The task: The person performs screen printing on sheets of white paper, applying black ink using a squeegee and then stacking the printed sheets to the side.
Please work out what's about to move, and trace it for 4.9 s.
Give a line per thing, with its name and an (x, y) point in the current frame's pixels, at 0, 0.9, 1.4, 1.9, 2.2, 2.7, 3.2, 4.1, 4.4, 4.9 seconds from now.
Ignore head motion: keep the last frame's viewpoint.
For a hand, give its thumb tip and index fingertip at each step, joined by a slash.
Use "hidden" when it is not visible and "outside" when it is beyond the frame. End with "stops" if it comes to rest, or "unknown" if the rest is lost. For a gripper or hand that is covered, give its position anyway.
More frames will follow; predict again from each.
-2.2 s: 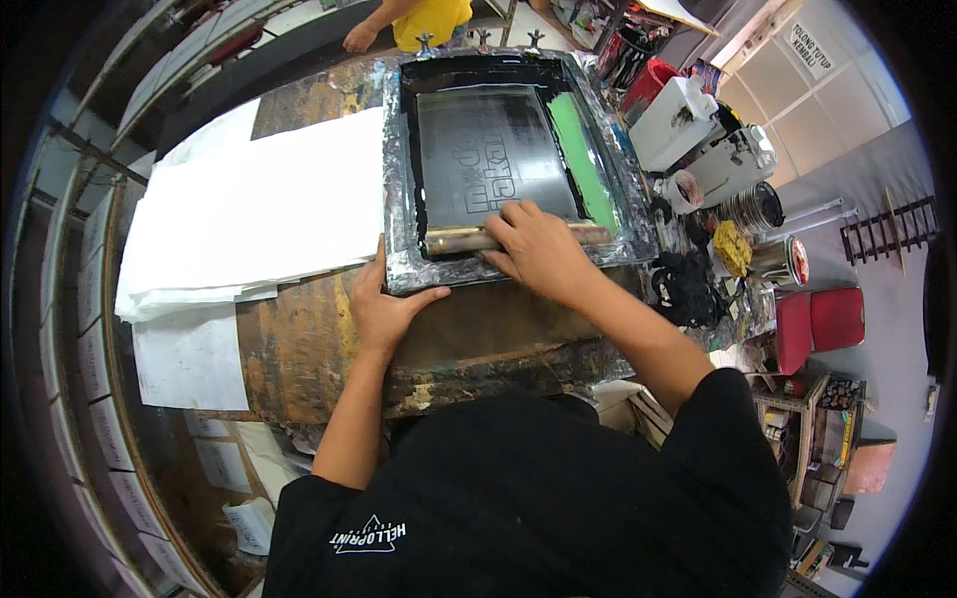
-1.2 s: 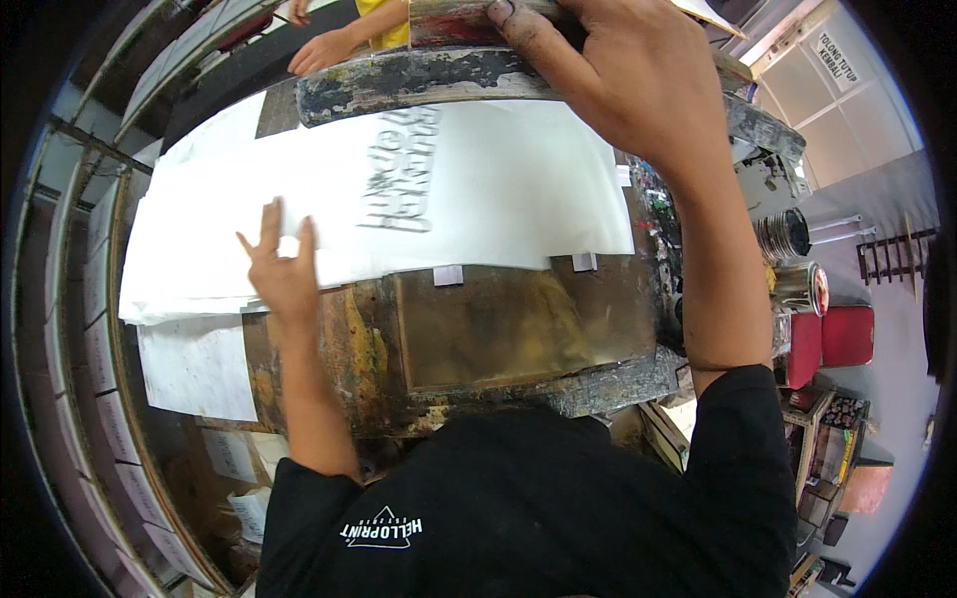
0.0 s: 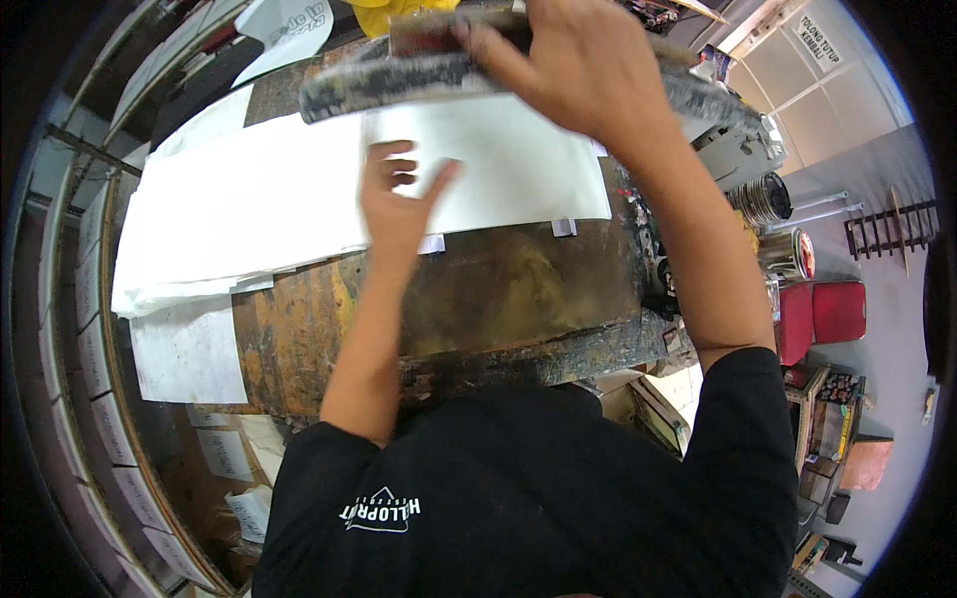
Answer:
wooden squeegee: (531, 36) (486, 88) (536, 188) (520, 10) outside outside hidden hidden hidden outside
screen printing frame: (523, 72) (494, 150) (503, 129) (491, 47) (484, 2) (516, 17) (513, 6) outside (496, 8) (523, 42)
white paper sheet: (486, 164) (486, 164) (486, 164) (486, 164) (480, 115) (265, 167) (265, 167) (265, 167) hidden hidden
white paper sheet: hidden hidden hidden hidden (492, 196) (483, 150) stops
left hand: (465, 168)/(410, 131) (445, 303)/(382, 238) (425, 245)/(361, 193) (464, 267)/(400, 214) (414, 165)/(378, 137) (465, 201)/(458, 160) (538, 207)/(534, 179) (544, 215)/(542, 184) (544, 214)/(542, 181) (518, 170)/(517, 162)
right hand: (469, 34)/(514, 10) (454, 106)/(464, 89) (502, 202)/(513, 173) outside/(535, 12) outside outside outside outside outside outside

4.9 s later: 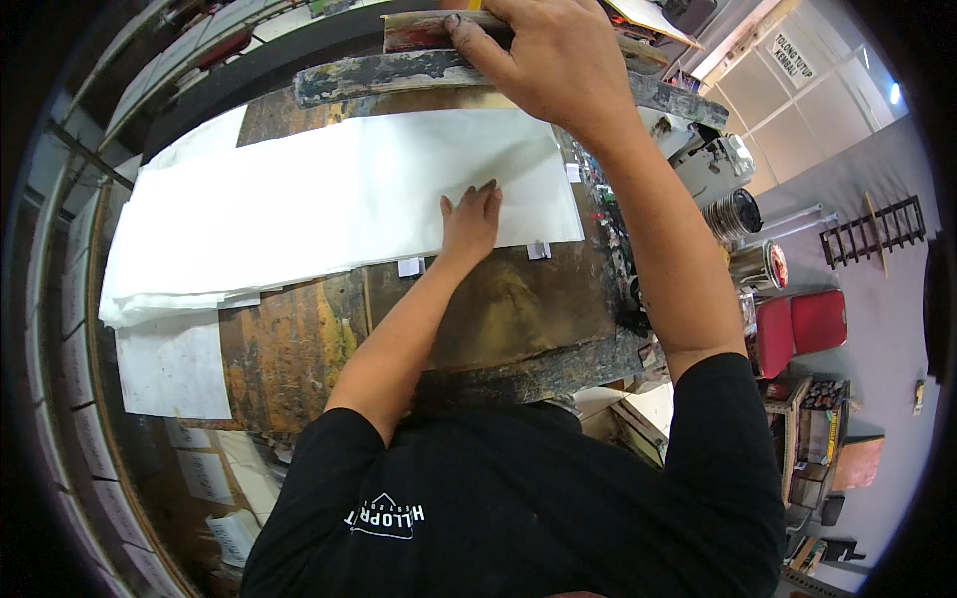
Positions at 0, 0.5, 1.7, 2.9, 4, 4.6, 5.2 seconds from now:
wooden squeegee: (516, 36) (510, 23) (500, 209) (495, 246) (502, 47) (506, 119) (508, 181)
screen printing frame: (501, 75) (486, 50) (478, 155) (479, 174) (487, 85) (459, 65) (493, 146)
white paper sheet: (467, 179) (464, 181) hidden hidden (411, 183) (311, 174) (311, 174)
white paper sheet: hidden hidden hidden hidden (539, 200) (463, 180) (475, 245)
left hand: (497, 197)/(495, 189) (517, 236)/(515, 210) (430, 290)/(363, 235) (427, 304)/(367, 249) (286, 186)/(254, 169) (517, 252)/(516, 216) (417, 250)/(363, 198)
right hand: (466, 16)/(499, 29) (463, 5)/(507, 27) (495, 212)/(474, 184) (464, 265)/(477, 239) (455, 34)/(507, 49) (464, 9)/(508, 41) (471, 200)/(483, 168)

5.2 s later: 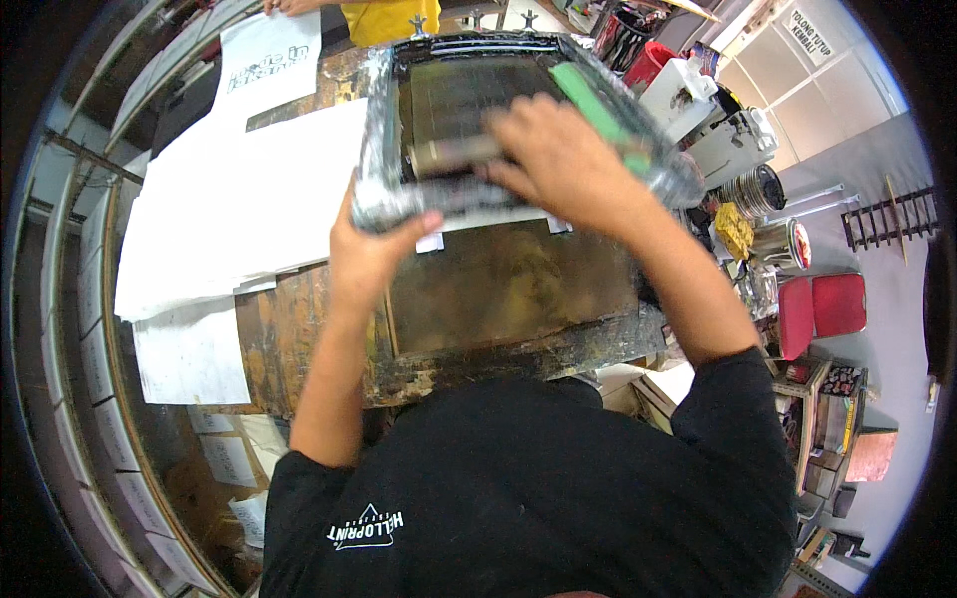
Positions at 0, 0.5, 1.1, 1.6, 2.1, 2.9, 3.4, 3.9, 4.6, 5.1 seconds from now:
wooden squeegee: (526, 152) (500, 185) (517, 192) (510, 32) outside (528, 6) (522, 14) (516, 22) (479, 82) (513, 228)
screen printing frame: (508, 117) (493, 151) (499, 141) (487, 70) (475, 24) (503, 41) (506, 13) (498, 59) (493, 152) (500, 152)
white paper sheet: (493, 218) hidden hidden (475, 167) (463, 120) (314, 155) (314, 155) (314, 155) (314, 155) hidden
white paper sheet: hidden hidden hidden hidden (434, 219) (489, 156) (485, 163) (482, 158) hidden hidden
left hand: (434, 225)/(376, 175) (445, 297)/(384, 240) (446, 286)/(382, 230) (379, 196)/(352, 185) (377, 152)/(353, 132) (525, 189)/(515, 164) (541, 212)/(535, 181) (467, 161)/(425, 140) (445, 297)/(384, 238) (445, 286)/(387, 229)
right hand: (488, 173)/(499, 139) (480, 206)/(474, 177) (491, 206)/(494, 183) (475, 35)/(509, 13) outside outside/(517, 3) outside (460, 22)/outside (452, 93)/(453, 77) (487, 246)/(490, 216)

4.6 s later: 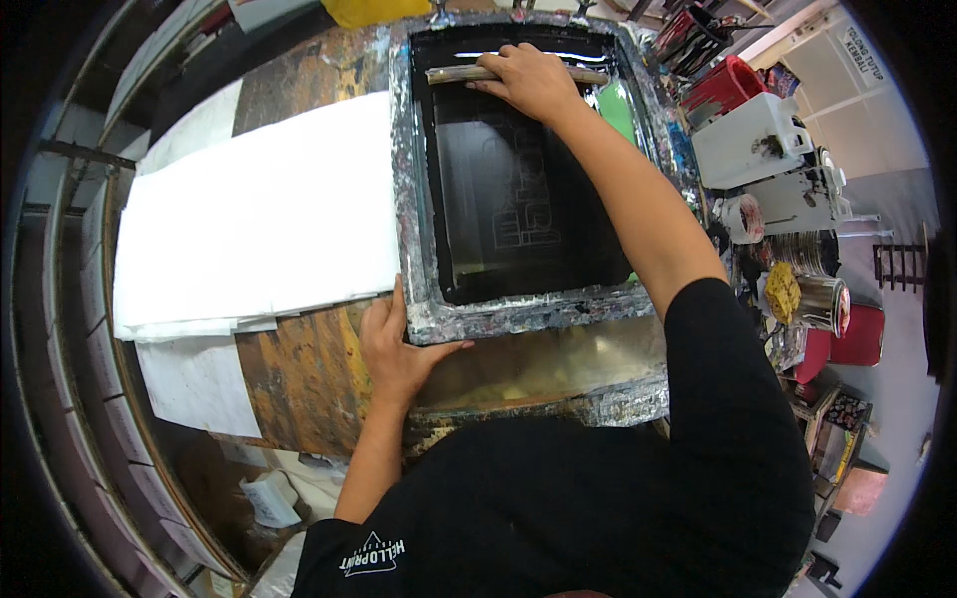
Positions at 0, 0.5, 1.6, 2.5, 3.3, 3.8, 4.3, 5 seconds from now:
wooden squeegee: (516, 75) (550, 278) (621, 6) (567, 270) (540, 165) (624, 43) outside (633, 8)
screen printing frame: (531, 172) (542, 183) (548, 61) (545, 175) (536, 173) (559, 111) (549, 55) (607, 69)
white paper sheet: hidden hidden (440, 187) (230, 180) hidden hidden hidden hidden
white paper sheet: hidden hidden (632, 272) hidden hidden (518, 240) (452, 193) (247, 352)
white paper sheet: hidden hidden hidden hidden hidden hidden (663, 288) (522, 217)
left hand: (466, 343)/(397, 275) (467, 333)/(401, 267) (301, 240)/(260, 220) (465, 337)/(399, 262) (467, 341)/(391, 272) (390, 215)/(347, 194) (290, 199)/(256, 173) (554, 218)/(551, 186)
right hand: (482, 87)/(484, 66) (517, 296)/(524, 262) outside/(629, 17) (540, 290)/(535, 254) (505, 177)/(514, 152) (599, 28)/(647, 28) outside/(660, 9) outside/(645, 11)

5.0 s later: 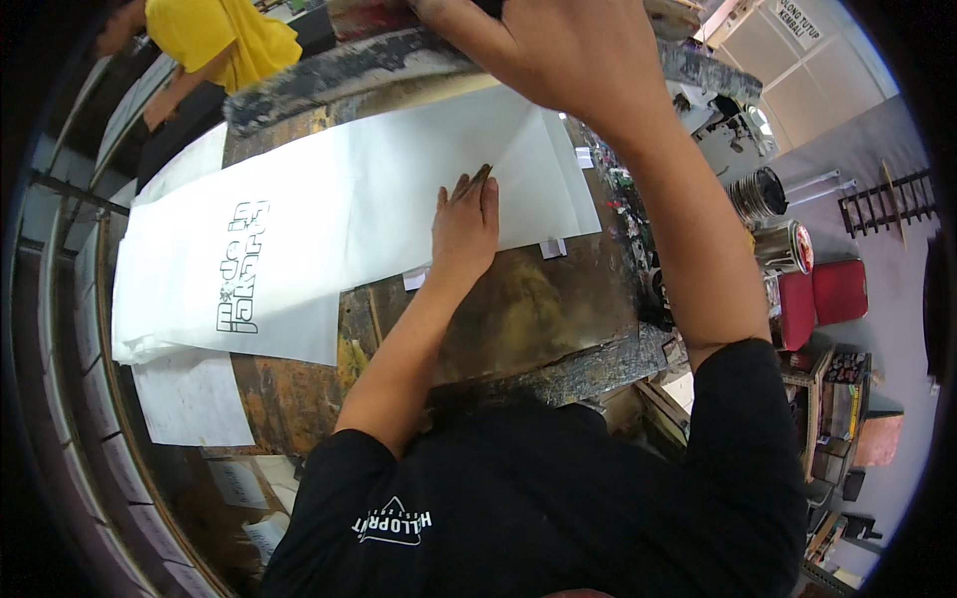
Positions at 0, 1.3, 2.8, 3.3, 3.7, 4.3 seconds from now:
wooden squeegee: (486, 12) (460, 85) hidden (487, 14) (483, 30) (477, 53)
screen printing frame: (478, 54) (483, 171) (422, 46) (472, 52) (466, 27) (473, 86)
white paper sheet: (456, 182) hidden (417, 166) (236, 225) stops
white paper sheet: hidden hidden (460, 224) (467, 185) (469, 173) (470, 194)
left hand: (503, 208)/(497, 184) (435, 328)/(369, 272) (300, 209)/(273, 194) (523, 230)/(512, 197) (559, 252)/(527, 198) (393, 176)/(322, 149)
right hand: outside/(501, 13) (445, 92)/(432, 76) outside/(472, 17) (397, 15)/(494, 21) outside (403, 43)/(478, 17)

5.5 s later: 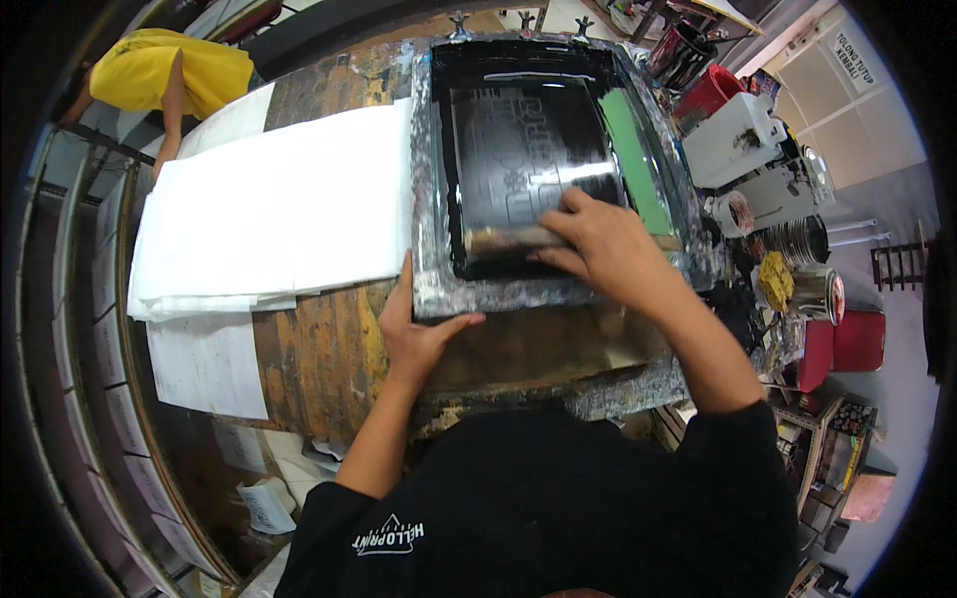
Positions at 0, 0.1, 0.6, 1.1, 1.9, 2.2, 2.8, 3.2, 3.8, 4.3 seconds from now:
wooden squeegee: (565, 241) (581, 249) (613, 36) (599, 13) outside (587, 0) (638, 37) (646, 39) (609, 70) (614, 74)
screen printing frame: (541, 164) (547, 164) (562, 66) (577, 65) (525, 28) (514, 45) (511, 57) (514, 58) (497, 66) (492, 78)
white paper sheet: hidden hidden (526, 176) (439, 161) (289, 182) (289, 182) (289, 182) (289, 182) hidden hidden
white paper sheet: hidden hidden hidden (629, 202) (512, 172) stops
stack of white sheets: (272, 209) (272, 209) (272, 209) (272, 209) (272, 209) (272, 209) (246, 230) (235, 232) (238, 230) (264, 220)
left hand: (483, 319)/(409, 250) (480, 297)/(399, 231) (406, 219)/(388, 205) (299, 176)/(264, 161) (598, 298)/(584, 219) (223, 268)/(220, 261) (164, 237)/(155, 247) (168, 234)/(150, 228) (167, 222)/(150, 219) (169, 229)/(152, 232)
right hand: (544, 261)/(549, 229) (560, 270)/(565, 232) outside/(626, 32) outside/(621, 16) outside (602, 3)/outside (654, 34)/(667, 10) (661, 34)/(674, 19) (628, 69)/(645, 44) (642, 67)/(660, 38)

